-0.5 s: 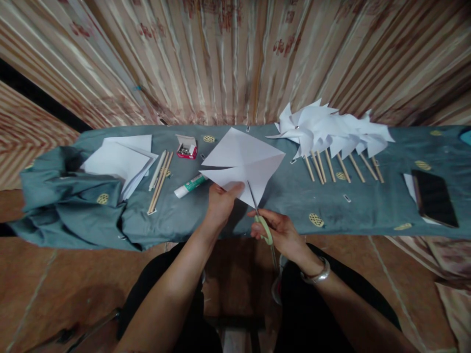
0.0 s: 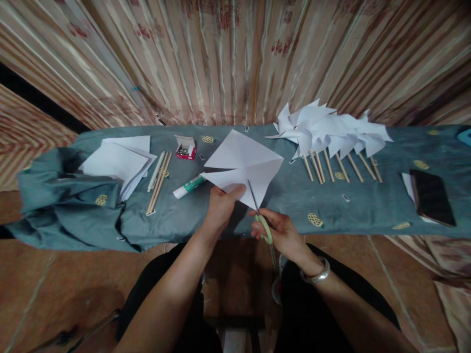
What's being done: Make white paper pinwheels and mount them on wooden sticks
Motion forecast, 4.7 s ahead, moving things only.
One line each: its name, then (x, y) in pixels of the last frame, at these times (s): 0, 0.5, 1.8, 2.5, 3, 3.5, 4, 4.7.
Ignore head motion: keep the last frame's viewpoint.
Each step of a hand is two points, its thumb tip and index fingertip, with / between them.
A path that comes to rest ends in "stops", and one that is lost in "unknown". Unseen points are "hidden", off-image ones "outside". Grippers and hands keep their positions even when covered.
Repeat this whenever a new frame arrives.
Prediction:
white paper square with diagonal slits: (244, 167) (246, 167) (247, 170) (247, 170) (247, 171) (244, 172) (231, 167) (257, 194)
scissors with light green handles: (258, 212) (259, 211) (260, 210) (260, 210) (260, 211) (260, 214) (295, 209) (294, 187)
left hand: (248, 187)/(244, 182) (250, 188)/(246, 181) (251, 190)/(248, 185) (251, 191)/(248, 185) (252, 192)/(248, 186) (249, 191)/(245, 184) (235, 188)/(230, 184) (254, 211)/(249, 209)
right hand: (250, 223)/(247, 216) (251, 223)/(252, 216) (252, 221)/(257, 217) (251, 221)/(254, 213) (251, 221)/(255, 216) (251, 223)/(251, 215) (298, 217)/(282, 216) (279, 201)/(281, 193)

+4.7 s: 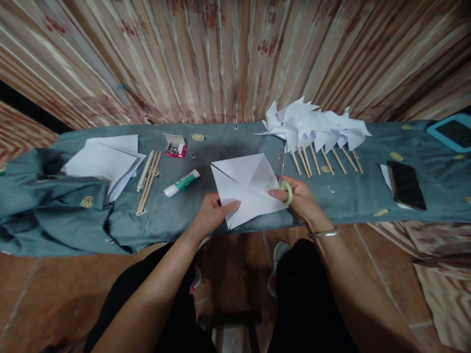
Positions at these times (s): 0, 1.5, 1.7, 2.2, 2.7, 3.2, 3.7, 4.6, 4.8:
white paper square with diagonal slits: (247, 188) (240, 144) (222, 136) (230, 138) (232, 138) (232, 139) (231, 138) (233, 138) (235, 140)
scissors with light green handles: (282, 179) (272, 155) (266, 171) (254, 190) stops
left hand: (244, 205)/(239, 204) (246, 156)/(235, 151) (233, 150)/(221, 143) (240, 155)/(231, 151) (242, 155)/(233, 150) (241, 155)/(233, 152) (240, 155)/(231, 151) (240, 156)/(231, 152) (242, 158)/(235, 154)
right hand: (268, 193)/(270, 186) (261, 159)/(258, 163) (263, 172)/(249, 177) (252, 199)/(242, 199) (252, 197)/(242, 198) (251, 198)/(242, 199) stops

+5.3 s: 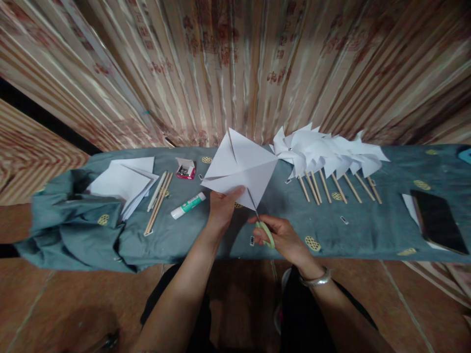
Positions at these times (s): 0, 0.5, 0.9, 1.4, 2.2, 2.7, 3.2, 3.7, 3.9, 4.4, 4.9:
white paper square with diagonal slits: (240, 170) (243, 172) (245, 175) (245, 176) (247, 179) (247, 179) (247, 179) (246, 179) (245, 178) (244, 178) (230, 183)
scissors with light green handles: (258, 218) (259, 217) (260, 218) (260, 216) (261, 217) (261, 217) (261, 218) (260, 217) (260, 217) (259, 221) (297, 202)
left hand: (247, 187)/(240, 183) (250, 190)/(242, 184) (251, 193)/(244, 186) (253, 193)/(245, 186) (254, 196)/(246, 187) (253, 196)/(246, 188) (253, 197)/(245, 187) (253, 197)/(245, 188) (253, 197)/(245, 188) (249, 195)/(243, 187) (234, 198)/(229, 189)
right hand: (250, 230)/(247, 224) (251, 230)/(248, 224) (250, 231)/(248, 222) (250, 230)/(250, 215) (251, 230)/(250, 217) (251, 229)/(248, 217) (252, 229)/(249, 219) (251, 230)/(250, 219) (250, 230)/(250, 219) (247, 234)/(247, 222) (282, 213)/(282, 203)

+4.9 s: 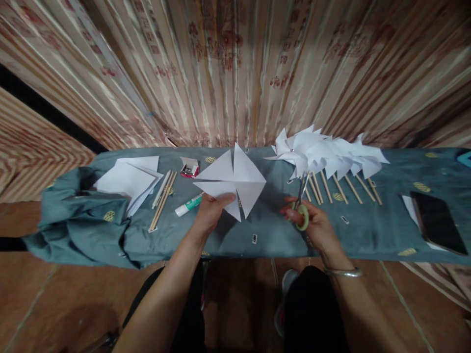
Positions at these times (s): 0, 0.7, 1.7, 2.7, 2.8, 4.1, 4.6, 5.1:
white paper square with diagonal slits: (234, 181) (252, 193) (220, 172) (228, 176) (228, 177) (223, 177) (224, 177) (227, 180)
scissors with light green handles: (299, 201) (289, 190) (252, 223) stops
left hand: (238, 196)/(233, 187) (225, 191)/(240, 195) (228, 191)/(224, 186) (233, 196)/(229, 192) (233, 196)/(230, 192) (230, 198)/(226, 193) (230, 199)/(225, 193) (232, 202)/(227, 194)
right hand: (285, 211)/(285, 202) (274, 199)/(279, 192) (247, 237)/(243, 230) (245, 234)/(242, 233) (245, 236)/(242, 233) (242, 239)/(241, 232) stops

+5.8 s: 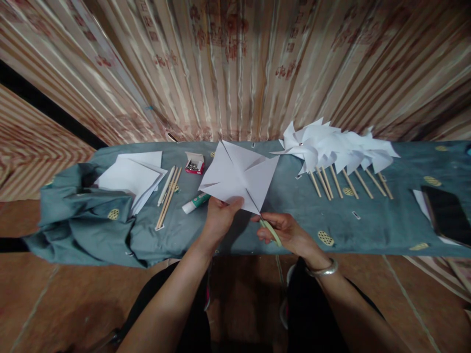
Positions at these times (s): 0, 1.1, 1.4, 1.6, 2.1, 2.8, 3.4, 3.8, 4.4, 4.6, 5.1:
white paper square with diagonal slits: (239, 175) (243, 180) (242, 180) (242, 181) (241, 181) (243, 182) (245, 182) (238, 177) (258, 203) (259, 202) (253, 201)
scissors with light green handles: (261, 218) (261, 219) (260, 218) (261, 219) (260, 218) (260, 218) (263, 219) (300, 224) (317, 208) (315, 206) (311, 207)
left hand: (245, 198)/(241, 189) (248, 205)/(244, 196) (248, 205)/(244, 196) (249, 206)/(245, 196) (248, 206)/(243, 195) (249, 205)/(244, 196) (251, 205)/(246, 197) (245, 197)/(239, 189) (245, 207)/(225, 178) (245, 211)/(256, 198) (260, 223)/(263, 209)
right hand: (254, 234)/(249, 224) (252, 232)/(253, 229) (252, 232)/(253, 230) (253, 231)/(254, 231) (250, 231)/(253, 230) (250, 231)/(252, 229) (251, 231)/(253, 228) (293, 230)/(294, 220) (318, 219)/(324, 214) (315, 217)/(322, 211) (317, 216)/(323, 212)

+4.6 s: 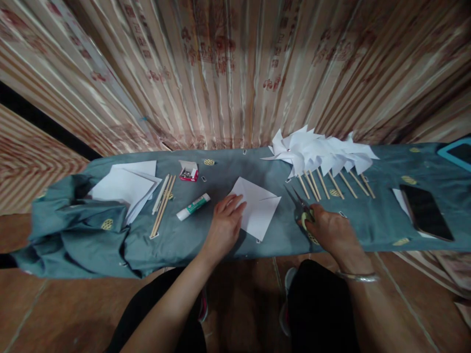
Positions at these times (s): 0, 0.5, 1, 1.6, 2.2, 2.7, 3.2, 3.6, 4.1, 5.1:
green and white glue stick: (196, 205) (196, 205) (196, 205) (196, 205) (196, 205) (199, 201) (207, 203) (241, 219) (263, 203) (264, 192)
white glue stick cap: (183, 214) (183, 214) (183, 214) (183, 214) (183, 214) (188, 212) (193, 209) (222, 227) (194, 208) (194, 206)
left hand: (239, 216)/(249, 203) (254, 227)/(256, 214) (254, 228)/(256, 212) (253, 230)/(255, 215) (244, 233)/(245, 215) (206, 212)/(207, 200) (200, 212)/(202, 204) (233, 233)/(232, 218) (200, 211)/(201, 200) (255, 235)/(255, 215)
right hand: (305, 219)/(312, 213) (307, 217)/(313, 214) (254, 201)/(260, 187) (277, 196)/(279, 183) (279, 197)/(279, 186) (277, 194)/(278, 185) (255, 202)/(255, 193) (241, 213)/(239, 214) (272, 194)/(260, 201) (253, 198)/(258, 197)

